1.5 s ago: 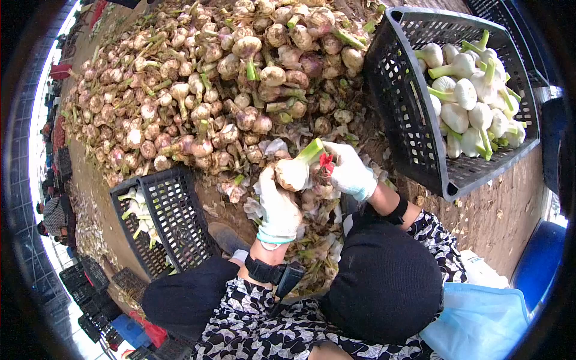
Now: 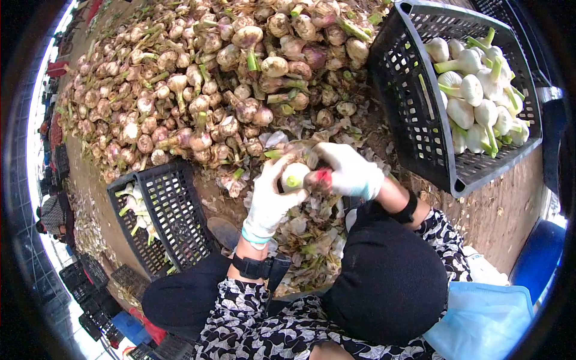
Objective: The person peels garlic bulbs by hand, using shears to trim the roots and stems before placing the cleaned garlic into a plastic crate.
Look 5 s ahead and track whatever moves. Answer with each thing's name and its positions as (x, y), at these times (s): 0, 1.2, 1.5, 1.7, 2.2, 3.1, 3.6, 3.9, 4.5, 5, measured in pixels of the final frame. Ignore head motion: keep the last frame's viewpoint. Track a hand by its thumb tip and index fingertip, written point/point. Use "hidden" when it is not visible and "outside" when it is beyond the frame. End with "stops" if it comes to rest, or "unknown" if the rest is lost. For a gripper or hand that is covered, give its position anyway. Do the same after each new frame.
small red-handled shears: (322, 177) (350, 159) (321, 196) (340, 151) (341, 149) (345, 163) (349, 163) (326, 160) (332, 156) (339, 145)
garlic bulb with pale green stem: (295, 177) (432, 96) (441, 71) (446, 54) stops
large garlic bulb with thick green stem: hidden hidden hidden (309, 167) (294, 169) (299, 170) (291, 176) (301, 189) (301, 184) (303, 178)
left hand: (304, 194)/(288, 156) (295, 108)/(312, 90) (277, 163)/(286, 159) (280, 177)/(294, 173) (317, 182)/(271, 150) (285, 162)/(307, 157) (312, 195)/(282, 152) (292, 210)/(300, 167) (307, 197)/(299, 160) (305, 188)/(298, 161)
right hand: (310, 169)/(319, 160) (351, 165)/(347, 154) (330, 178)/(325, 170) (324, 169)/(314, 164) (321, 147)/(312, 143) (333, 162)/(320, 159) (341, 170)/(329, 172) (327, 159)/(325, 149) (324, 165)/(320, 157) (331, 154)/(336, 147)

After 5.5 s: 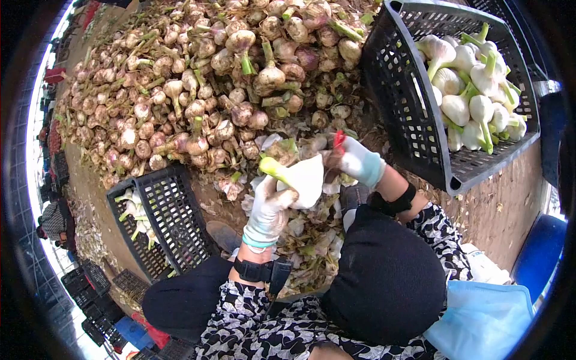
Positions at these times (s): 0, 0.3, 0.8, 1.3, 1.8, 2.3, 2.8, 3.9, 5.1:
small red-handled shears: (338, 140) (314, 178) (312, 206) (307, 183) (346, 167) (345, 165) (319, 200) (326, 148) (339, 162)
large garlic bulb with thick green stem: (301, 182) (292, 172) (278, 173) (274, 186) (262, 168) (252, 150) (508, 98) stops
garlic bulb with long green stem: hidden hidden hidden hidden hidden (335, 151) (304, 170) (286, 168) (288, 175)
left hand: (294, 191)/(296, 163) (278, 168)/(282, 163) (243, 150)/(268, 145) (244, 161)/(272, 159) (234, 154)/(257, 145) (209, 143)/(243, 129) (305, 166)/(301, 160) (308, 169)/(273, 147) (293, 178)/(288, 156)
right hand: (330, 140)/(327, 148) (303, 174)/(305, 156) (300, 200)/(295, 179) (293, 186)/(283, 158) (326, 162)/(323, 144) (346, 163)/(345, 157) (327, 177)/(307, 141) (309, 161)/(305, 152) (330, 166)/(312, 161)

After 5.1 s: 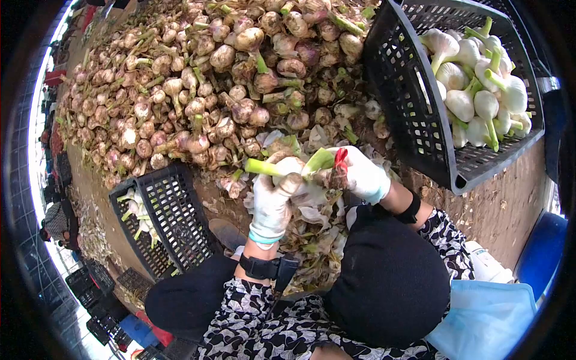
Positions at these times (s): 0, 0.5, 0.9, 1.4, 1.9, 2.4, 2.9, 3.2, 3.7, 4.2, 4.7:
small red-handled shears: (341, 159) (342, 143) (349, 139) (327, 174) (360, 130) (356, 137) (353, 142) (376, 121) (346, 139) (340, 152) (332, 146)
garlic bulb with long green stem: (290, 173) (286, 177) (295, 175) (298, 172) (276, 179) (315, 129) (368, 105) (402, 91) (451, 72) stops
small garlic bulb with green stem: hidden hidden hidden hidden hidden hidden hidden (353, 135) (297, 159) (296, 165) (296, 165)
left hand: (293, 176)/(289, 154) (289, 189)/(283, 155) (297, 190)/(283, 157) (304, 187)/(290, 153) (254, 165)/(269, 153) (251, 129)/(299, 91) (284, 166)/(295, 157) (285, 162)/(303, 158) (311, 171)/(282, 143) (320, 178)/(283, 150) (313, 174)/(286, 148)
right hand: (332, 164)/(313, 159) (329, 160)/(323, 159) (324, 138)/(321, 145) (317, 169)/(323, 162) (337, 140)/(330, 139) (362, 143)/(364, 119) (371, 142)/(365, 124) (355, 137)/(347, 115) (315, 144)/(309, 133) (317, 158)/(314, 147) (317, 166)/(319, 157)

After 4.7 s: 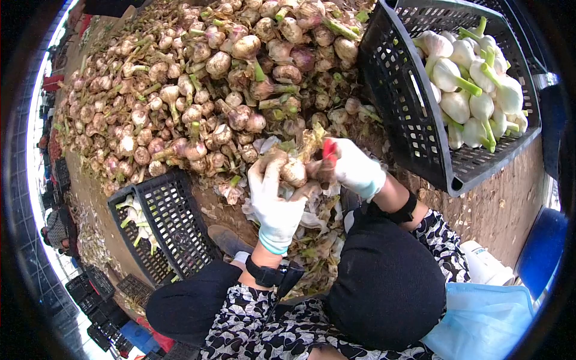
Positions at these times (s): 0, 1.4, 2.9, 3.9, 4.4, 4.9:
small red-handled shears: (328, 151) (344, 142) (323, 167) (338, 154) (344, 146) (332, 167)
small garlic bulb with green stem: (292, 171) (303, 177) (296, 179) (299, 176) (269, 183) (254, 178)
left hand: (310, 179)/(282, 155) (288, 183)/(304, 163) (303, 197)/(292, 165) (300, 186)/(289, 155) (252, 170)/(263, 161) (235, 168)/(246, 159)
right hand: (314, 172)/(315, 162) (328, 166)/(317, 163) (304, 170)/(313, 166) (318, 167)/(317, 165) (330, 156)/(328, 152) (327, 166)/(325, 144)

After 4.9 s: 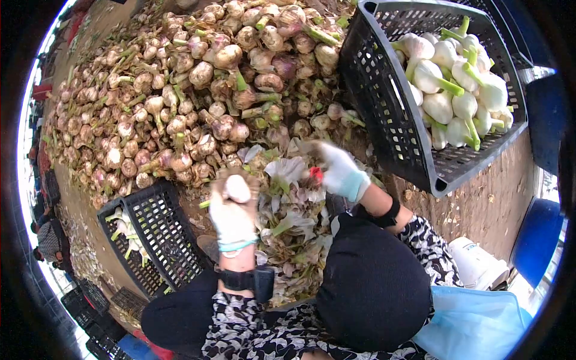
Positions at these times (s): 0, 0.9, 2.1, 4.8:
small red-handled shears: (316, 174) (344, 131) (313, 150) (298, 166)
small garlic bulb with green stem: (238, 188) (100, 239) hidden hidden
small garlic bulb with pale stem: hidden (280, 174) (274, 179) (265, 193)
left hand: (219, 179)/(230, 169) (148, 214)/(168, 193) (283, 190)/(254, 161) (245, 180)/(257, 167)
right hand: (311, 173)/(308, 151) (319, 142)/(305, 131) (296, 171)/(289, 165) (286, 168)/(281, 156)

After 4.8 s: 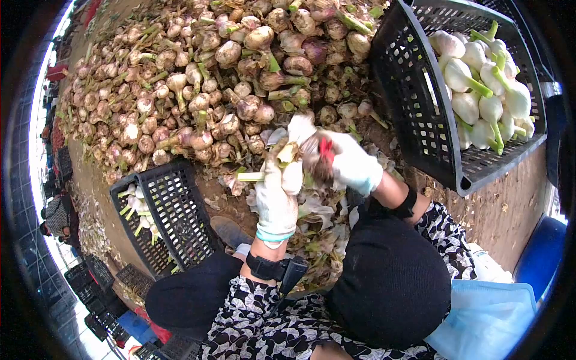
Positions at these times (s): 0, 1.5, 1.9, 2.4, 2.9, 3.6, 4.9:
small red-handled shears: (326, 150) (321, 176) (351, 134) (370, 130) (362, 128) (339, 145) (342, 141)
small garlic bulb with pale stem: (290, 175) (284, 174) (259, 164) (132, 223) hidden hidden hidden
small garlic bulb with slender stem: (364, 108) (364, 108) (369, 105) (343, 114) (299, 159) stops
left hand: (271, 160)/(283, 149) (275, 153)/(288, 148) (228, 150)/(250, 144) (118, 224)/(125, 184) (304, 166)/(296, 146) (306, 165)/(289, 144) (315, 171)/(289, 145)
right hand: (313, 152)/(309, 139) (301, 179)/(299, 156) (361, 138)/(367, 119) (353, 134)/(349, 124) (335, 139)/(323, 132) (321, 150)/(315, 147) (317, 156)/(318, 152)

